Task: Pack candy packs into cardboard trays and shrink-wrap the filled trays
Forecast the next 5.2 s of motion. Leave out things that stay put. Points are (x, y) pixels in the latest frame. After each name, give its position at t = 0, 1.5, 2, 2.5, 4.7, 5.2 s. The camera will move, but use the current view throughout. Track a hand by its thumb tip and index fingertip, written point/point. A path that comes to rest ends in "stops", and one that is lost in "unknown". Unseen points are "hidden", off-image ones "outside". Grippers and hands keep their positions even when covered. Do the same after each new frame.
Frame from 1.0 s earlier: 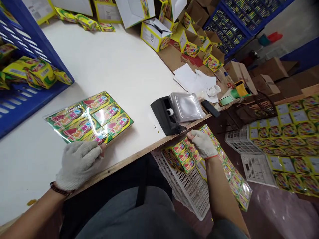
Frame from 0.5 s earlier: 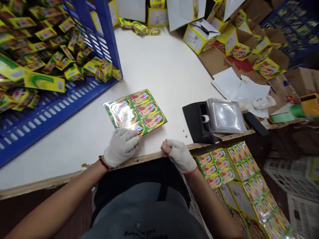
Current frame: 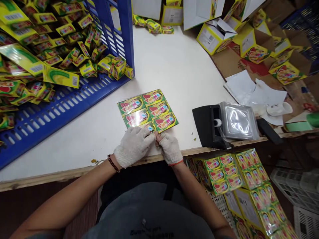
shrink-wrapped tray of candy packs: (148, 114) (153, 114) (152, 110) (152, 111) (157, 119) (243, 175)
left hand: (149, 140)/(151, 138) (146, 139)/(145, 143) stops
right hand: (155, 134)/(157, 143) (167, 144)/(158, 141) (228, 137)/(225, 140) (222, 154)/(224, 162) (175, 138)/(172, 118) (276, 198)/(256, 174)

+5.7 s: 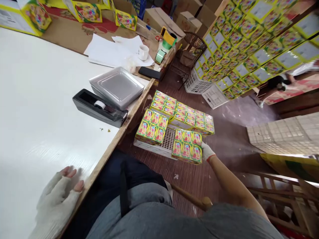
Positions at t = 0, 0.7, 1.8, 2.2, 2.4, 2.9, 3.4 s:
open cardboard tray: hidden hidden hidden hidden hidden (69, 157) (64, 191)
left hand: (83, 180)/(81, 171) (78, 183)/(77, 178) (76, 156)/(77, 155) unknown

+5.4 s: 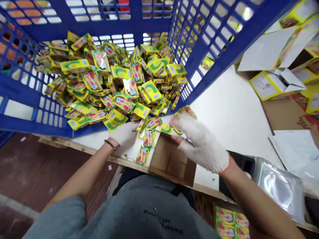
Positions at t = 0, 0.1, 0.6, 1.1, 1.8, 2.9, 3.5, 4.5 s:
yellow-green candy pack: (143, 156) (143, 156) (139, 154) (173, 162) (165, 166) stops
yellow-green candy pack: (149, 137) (149, 137) (149, 137) (152, 144) (170, 149) hidden (163, 151) hidden
yellow-green candy pack: hidden hidden hidden hidden hidden (178, 143) (165, 142) hidden
yellow-green candy pack: hidden hidden hidden hidden hidden (146, 137) (146, 137) (170, 147)
left hand: (136, 130)/(138, 129) (138, 138)/(134, 141) (140, 152)/(134, 154) (149, 146)/(146, 144) (157, 151)/(157, 146) (166, 156)/(172, 152) (178, 186)/(168, 168) (161, 152)/(159, 150)
right hand: (175, 134)/(166, 124) (174, 168)/(171, 167) (177, 168)/(174, 168) (177, 159)/(174, 160) (170, 154)/(166, 148) unknown

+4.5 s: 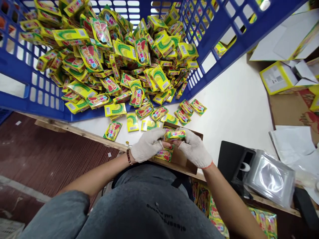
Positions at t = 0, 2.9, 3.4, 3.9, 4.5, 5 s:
yellow-green candy pack: (175, 134) (185, 156) stops
yellow-green candy pack: (151, 125) (185, 141) hidden hidden hidden (195, 134)
yellow-green candy pack: (132, 122) (182, 135) (182, 134) (183, 133) (186, 145) (194, 145)
left hand: (164, 139)/(162, 137) (177, 137)/(174, 137) (179, 136)/(176, 137) (179, 136)/(177, 136) (178, 147)/(178, 145) (174, 149)/(173, 145)
right hand: (177, 140)/(171, 131) (185, 142)/(184, 136) unknown

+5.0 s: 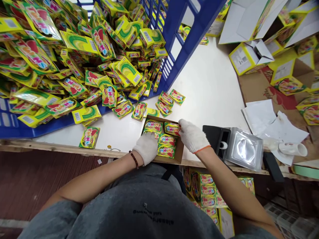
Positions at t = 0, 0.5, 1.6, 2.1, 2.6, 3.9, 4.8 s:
yellow-green candy pack: (139, 111) (139, 111) (139, 109) (135, 111) (154, 149) (145, 151) (145, 151)
yellow-green candy pack: (166, 100) (166, 100) (164, 98) (173, 106) (169, 128) (164, 152) (164, 152)
yellow-green candy pack: (177, 97) (177, 97) (177, 97) (183, 95) stops
left hand: (158, 146)/(156, 142) (170, 138)/(169, 136) (141, 111)/(138, 113) (136, 119)/(132, 107) (150, 147)/(150, 148) (140, 138)/(147, 125) (162, 159)/(161, 148)
right hand: (181, 130)/(178, 127) (180, 130)/(175, 130) (162, 102)/(162, 96) (176, 109)/(169, 103) (168, 136)/(167, 124) (155, 134)/(156, 126) (166, 114)/(159, 109)

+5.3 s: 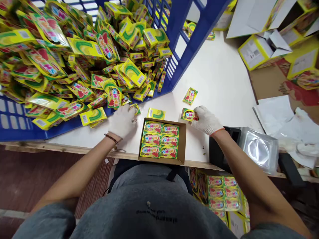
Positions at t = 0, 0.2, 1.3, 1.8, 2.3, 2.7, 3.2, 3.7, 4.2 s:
yellow-green candy pack: (189, 116) (176, 146) (172, 154) stops
yellow-green candy pack: (133, 110) (138, 112) (168, 136) (169, 141) hidden hidden hidden hidden hidden
yellow-green candy pack: (156, 114) (156, 114) (156, 114) (158, 114) (158, 106) (172, 130) (171, 130) (181, 131) (181, 131)
left hand: (135, 119)/(136, 116) (139, 116)/(134, 109) (170, 139)/(164, 132) (157, 110)/(155, 107) (150, 110)/(153, 107) (158, 129)/(169, 126) (161, 148)/(161, 143) (180, 150)/(185, 134) (178, 133)/(180, 129)
right hand: (192, 122)/(193, 115) (183, 147)/(180, 140) (177, 131)/(171, 128) (175, 142)/(173, 138) unknown

